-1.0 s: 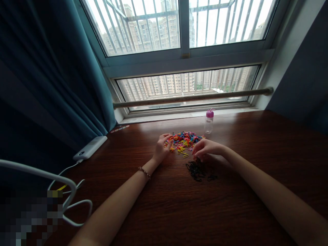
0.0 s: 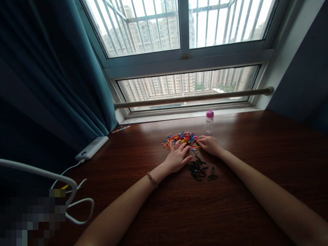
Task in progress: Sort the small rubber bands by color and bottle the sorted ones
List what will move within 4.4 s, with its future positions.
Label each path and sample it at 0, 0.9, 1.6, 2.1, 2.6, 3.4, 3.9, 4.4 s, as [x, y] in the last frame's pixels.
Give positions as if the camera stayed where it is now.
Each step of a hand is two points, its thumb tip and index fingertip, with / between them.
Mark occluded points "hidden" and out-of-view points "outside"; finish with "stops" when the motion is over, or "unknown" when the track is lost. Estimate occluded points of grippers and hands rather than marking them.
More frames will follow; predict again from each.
pile of colorful rubber bands: [183, 140] [186, 141] [185, 140] [185, 141] [185, 141] [191, 142] stops
left hand: [192, 157]/[192, 148] [188, 151]/[186, 145] [187, 152]/[188, 146] [184, 150]/[186, 150] [192, 164]/[195, 160] [181, 141]/[184, 139] [185, 143]/[190, 139] [190, 146]/[191, 139]
right hand: [198, 142]/[195, 142] [199, 140]/[196, 141] [200, 141]/[198, 143] [201, 139]/[198, 138] [202, 137]/[201, 138] [202, 134]/[204, 135] [202, 134]/[201, 135] [201, 136]/[200, 138]

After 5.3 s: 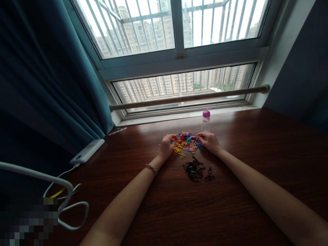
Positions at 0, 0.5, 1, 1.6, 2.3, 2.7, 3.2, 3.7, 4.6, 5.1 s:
left hand: [177, 140]/[178, 138] [180, 141]/[180, 139] [192, 150]/[194, 145] [193, 151]/[195, 143] [188, 145]/[185, 139] [188, 145]/[188, 139] [189, 146]/[186, 140] [189, 146]/[188, 140] [182, 142]/[184, 139] [186, 137]/[188, 136]
right hand: [200, 137]/[197, 136] [200, 137]/[197, 136] [201, 139]/[196, 140] [199, 137]/[195, 136] [195, 143]/[192, 139] [195, 151]/[190, 150] [196, 141]/[194, 141] [198, 142]/[195, 140] [199, 139]/[197, 139] [195, 141]/[193, 139]

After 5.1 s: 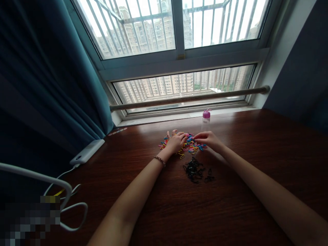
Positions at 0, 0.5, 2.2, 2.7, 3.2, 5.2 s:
black rubber band: [193, 139] [191, 156] [192, 188] stops
right hand: [195, 142]/[193, 140] [194, 154]/[189, 154] [196, 131]/[194, 131] [192, 135]/[189, 133] [188, 139]/[188, 140] [194, 146]/[192, 143]

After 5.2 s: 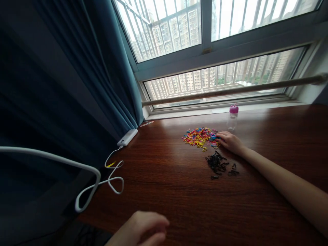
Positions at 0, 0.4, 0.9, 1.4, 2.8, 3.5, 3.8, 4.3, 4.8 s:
black rubber band: hidden hidden hidden hidden [215, 147] [235, 182] stops
pile of colorful rubber bands: [201, 138] [201, 138] [208, 137] [208, 136] [208, 133] [205, 133] [207, 136] stops
left hand: [167, 217]/[173, 213] [190, 131]/[191, 129] [203, 132]/[206, 128] [200, 130]/[203, 129] [217, 146]/[215, 144] [216, 150]/[217, 151] [203, 129]/[205, 128] [202, 131]/[205, 131] [199, 129]/[202, 128]
right hand: [218, 140]/[215, 137] [218, 140]/[215, 139] [217, 138]/[213, 139] [219, 134]/[216, 130] [220, 137]/[220, 138] [217, 135]/[213, 132] [216, 137]/[212, 135] [217, 135]/[212, 135] [220, 133]/[216, 133]

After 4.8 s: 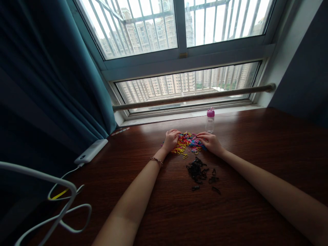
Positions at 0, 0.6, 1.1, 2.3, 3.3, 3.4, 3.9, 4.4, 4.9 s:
left hand: [179, 135]/[182, 134] [183, 138]/[185, 136] [177, 134]/[179, 133] [195, 158]/[196, 157] [181, 140]/[187, 135] [180, 140]/[187, 135] [178, 139]/[183, 139] [178, 141]/[185, 140] [179, 141]/[185, 141]
right hand: [199, 139]/[196, 138] [200, 138]/[198, 139] [201, 137]/[199, 138] [201, 143]/[202, 143] [194, 164]/[193, 164] [193, 152]/[193, 154] [199, 138]/[198, 140] stops

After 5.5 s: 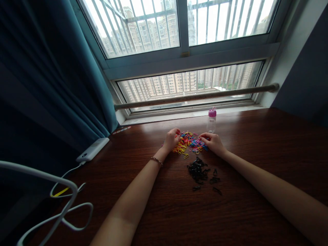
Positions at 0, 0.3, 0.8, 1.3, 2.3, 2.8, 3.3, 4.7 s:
pile of colorful rubber bands: [189, 143] [189, 143] [189, 143] [189, 143] [185, 147] [183, 145] [180, 144] [184, 145]
left hand: [180, 135]/[181, 134] [179, 135]/[184, 133] [179, 133]/[181, 132] [204, 165]/[203, 164] [182, 145]/[184, 144] [180, 146]/[182, 138] [174, 143]/[177, 143] [170, 142]/[174, 138]
right hand: [201, 138]/[199, 139] [201, 138]/[199, 139] [201, 137]/[198, 137] [190, 132]/[187, 132] [196, 140]/[194, 138] [193, 156]/[191, 157] [187, 143]/[182, 143] [195, 138]/[186, 139]

